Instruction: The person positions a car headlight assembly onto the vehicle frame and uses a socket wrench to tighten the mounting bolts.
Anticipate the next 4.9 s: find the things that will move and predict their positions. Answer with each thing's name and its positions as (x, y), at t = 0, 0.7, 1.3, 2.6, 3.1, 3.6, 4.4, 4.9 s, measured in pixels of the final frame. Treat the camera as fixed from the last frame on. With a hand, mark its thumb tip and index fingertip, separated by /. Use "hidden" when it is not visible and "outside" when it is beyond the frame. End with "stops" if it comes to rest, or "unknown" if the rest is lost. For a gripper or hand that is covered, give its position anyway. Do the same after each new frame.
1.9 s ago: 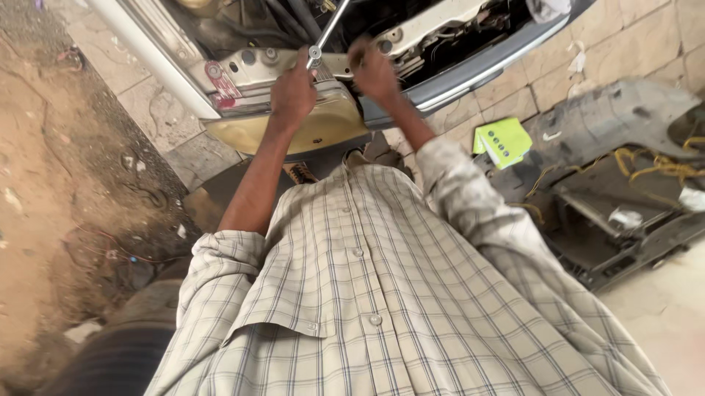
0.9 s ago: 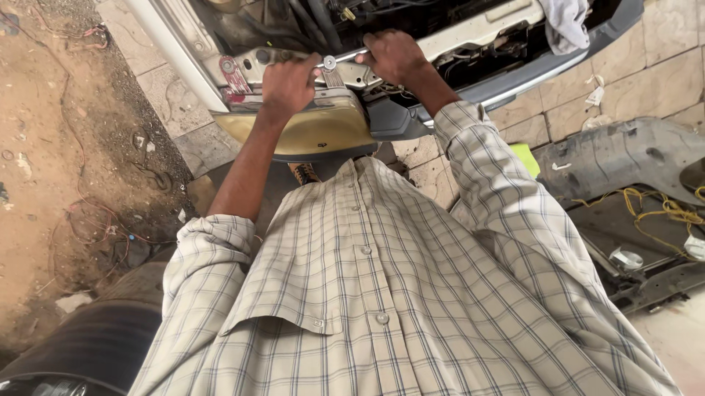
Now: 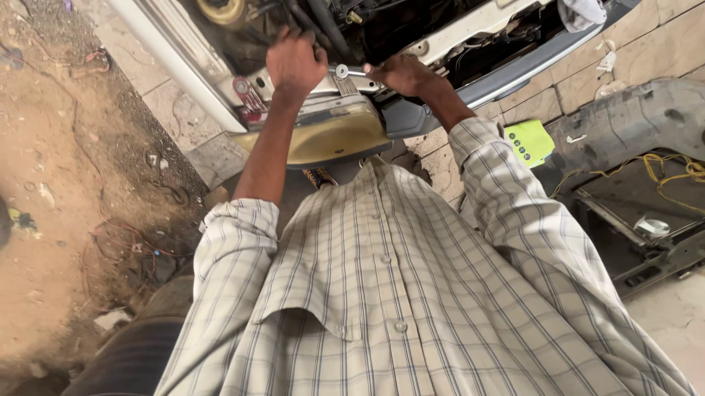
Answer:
chrome T-handle socket wrench: (339, 70) (341, 36) (318, 66) (301, 31) (299, 51) (353, 78) (353, 97) (306, 103)
left hand: (319, 44)/(311, 45) (329, 17)/(327, 14) (328, 17)/(322, 13) (333, 33)/(317, 41) (327, 45)/(311, 54) (335, 69)/(332, 93) (342, 90)/(356, 96) (301, 92)/(300, 88)
right hand: (366, 66)/(396, 90) (354, 97)/(356, 100) (328, 98)/(340, 91) (329, 44)/(339, 64) (330, 55)/(344, 58) (368, 46)/(369, 51) (366, 104)/(361, 82) (323, 128)/(321, 96)

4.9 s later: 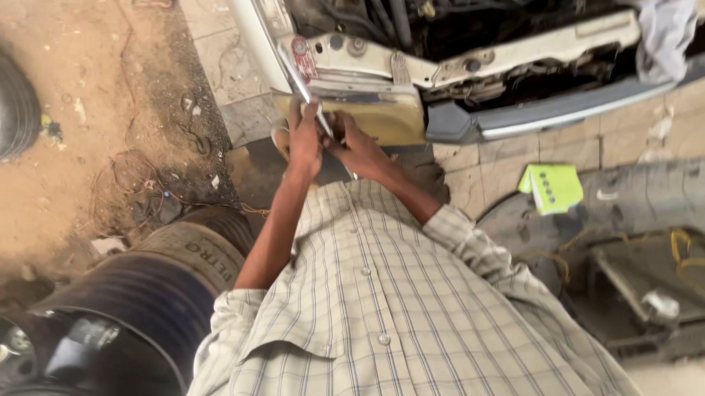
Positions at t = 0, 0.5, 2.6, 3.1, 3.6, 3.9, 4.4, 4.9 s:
chrome T-handle socket wrench: (317, 112) (335, 25) (320, 43) (322, 46) (326, 40) (319, 46) (322, 45) (300, 52)
left hand: (314, 101)/(316, 96) (318, 15)/(320, 29) unknown
right hand: (328, 139)/(335, 109) (340, 53)/(341, 41) (325, 73)/(330, 66) (326, 70)/(328, 58) (327, 70)/(333, 56) (319, 73)/(331, 61) (324, 89)/(336, 70) (330, 89)/(336, 67)

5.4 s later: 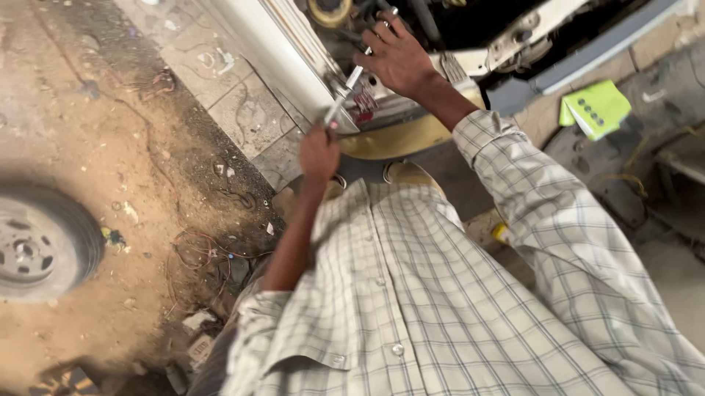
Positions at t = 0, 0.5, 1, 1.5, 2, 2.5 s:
chrome T-handle socket wrench: (355, 77) (328, 111) (287, 77) (289, 92) (288, 102) (285, 116)
left hand: (333, 124)/(330, 126) (294, 130)/(295, 126) (271, 71)/(266, 57) (273, 83)/(269, 68) (266, 113)/(263, 93) (259, 125)/(255, 125)
right hand: (370, 60)/(360, 55) (362, 100)/(355, 91) (328, 110)/(323, 87) (333, 124)/(326, 118) (339, 116)/(327, 94) (344, 116)/(326, 96)

